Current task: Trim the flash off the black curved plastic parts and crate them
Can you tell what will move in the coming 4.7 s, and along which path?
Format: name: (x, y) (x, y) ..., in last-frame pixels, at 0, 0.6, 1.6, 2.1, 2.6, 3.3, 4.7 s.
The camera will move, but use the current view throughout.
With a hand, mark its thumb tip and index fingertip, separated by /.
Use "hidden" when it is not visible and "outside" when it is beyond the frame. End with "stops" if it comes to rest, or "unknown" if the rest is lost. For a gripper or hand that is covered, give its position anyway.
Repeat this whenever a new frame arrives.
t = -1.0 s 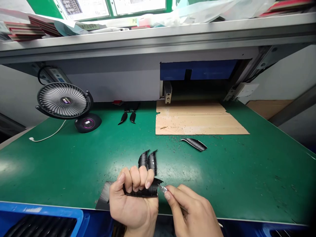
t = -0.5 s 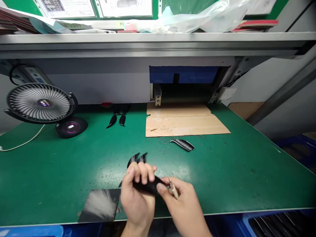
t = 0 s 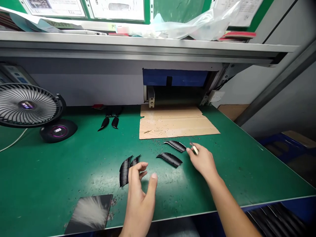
utility knife: (194, 149) (163, 208) (155, 198) (180, 176) (194, 171) (191, 179) (191, 179)
black curved plastic part: (176, 145) (125, 190) (125, 193) (161, 168) stops
black curved plastic part: (124, 171) (124, 171) (124, 171) (124, 171) (125, 162) outside outside
left hand: (154, 173)/(147, 165) (102, 169)/(104, 191) (102, 174)/(105, 196) (130, 188)/(118, 176) (133, 174)/(129, 165) outside outside
right hand: (188, 150)/(188, 149) (153, 203)/(145, 188) (154, 201)/(151, 193) (172, 174)/(174, 170) (187, 172)/(190, 161) outside/(110, 227) (93, 234)/(77, 220)

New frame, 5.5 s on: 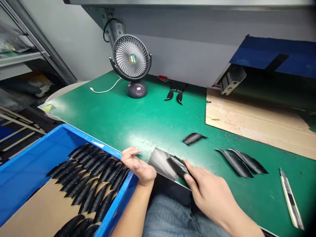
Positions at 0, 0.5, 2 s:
black curved plastic part: (179, 167) (176, 161) (168, 159)
left hand: (132, 162)/(135, 153) (133, 160)/(136, 152) (136, 156)/(139, 151)
right hand: (180, 167)/(177, 155) (176, 163)/(171, 151) (168, 167)/(165, 152)

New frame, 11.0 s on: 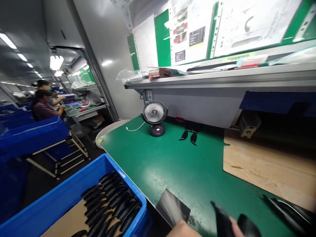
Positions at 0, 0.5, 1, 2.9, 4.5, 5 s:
black curved plastic part: hidden hidden (207, 218) outside outside outside
black curved plastic part: hidden hidden (253, 224) (261, 221) outside outside
black plastic sprue runner: (155, 164) (131, 143) hidden hidden hidden hidden

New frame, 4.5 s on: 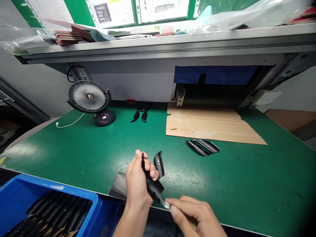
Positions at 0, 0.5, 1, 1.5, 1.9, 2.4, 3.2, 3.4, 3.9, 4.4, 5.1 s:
utility knife: hidden (174, 206) (191, 186) (204, 170) (191, 171) (188, 202) (185, 208) (184, 203) (191, 197) (197, 197) (227, 148)
black curved plastic part: (197, 148) (197, 148) (197, 148) (197, 148) (176, 163) (156, 178) (153, 187) (154, 187) (157, 183) (165, 177) (208, 161)
black curved plastic part: (159, 164) (159, 164) (159, 164) (159, 164) (159, 164) (159, 164) (159, 164) (159, 164) (159, 164) (159, 164) (173, 159)
black curved plastic part: (152, 182) (154, 187) (158, 184) (149, 157) (160, 156) stops
left hand: (143, 148)/(147, 157) (141, 150)/(148, 162) (143, 150)/(150, 160) (153, 157)/(148, 151) (167, 156)/(167, 158) (142, 154)/(143, 172) (134, 164)/(140, 187) (133, 166)/(139, 188) (145, 157)/(144, 174) (160, 155)/(161, 168) (172, 165)/(170, 166)

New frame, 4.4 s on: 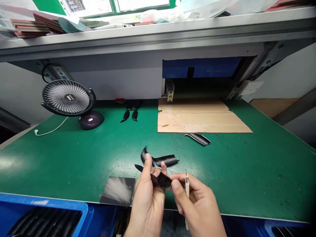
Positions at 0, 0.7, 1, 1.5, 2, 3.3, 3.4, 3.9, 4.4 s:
utility knife: (187, 194) (215, 140) (215, 146) (178, 199) (177, 201) (228, 166) (227, 167) (223, 176) (223, 176)
black curved plastic part: (156, 177) (199, 154) stops
black curved plastic part: (198, 138) (198, 138) (194, 137) (146, 180) (146, 186) (194, 160) stops
black curved plastic part: (166, 160) (165, 156) (157, 157) stops
black curved plastic part: (145, 156) (145, 156) (145, 156) (145, 156) (145, 156) (140, 157) (139, 151) (165, 163) (123, 208)
left hand: (148, 155)/(150, 169) (163, 164)/(161, 165) (163, 158)/(156, 152) (124, 158)/(128, 177) (120, 163)/(128, 186) (133, 165)/(136, 162) (135, 161)/(136, 157) (168, 171)/(169, 172) (121, 210)/(135, 218)
right hand: (170, 181)/(166, 180) (211, 142)/(212, 141) (204, 144)/(202, 145) (171, 197)/(161, 188) (168, 195)/(168, 208) (218, 165)/(224, 157) (222, 167)/(229, 161) (176, 188)/(174, 174) (141, 215)/(144, 187)

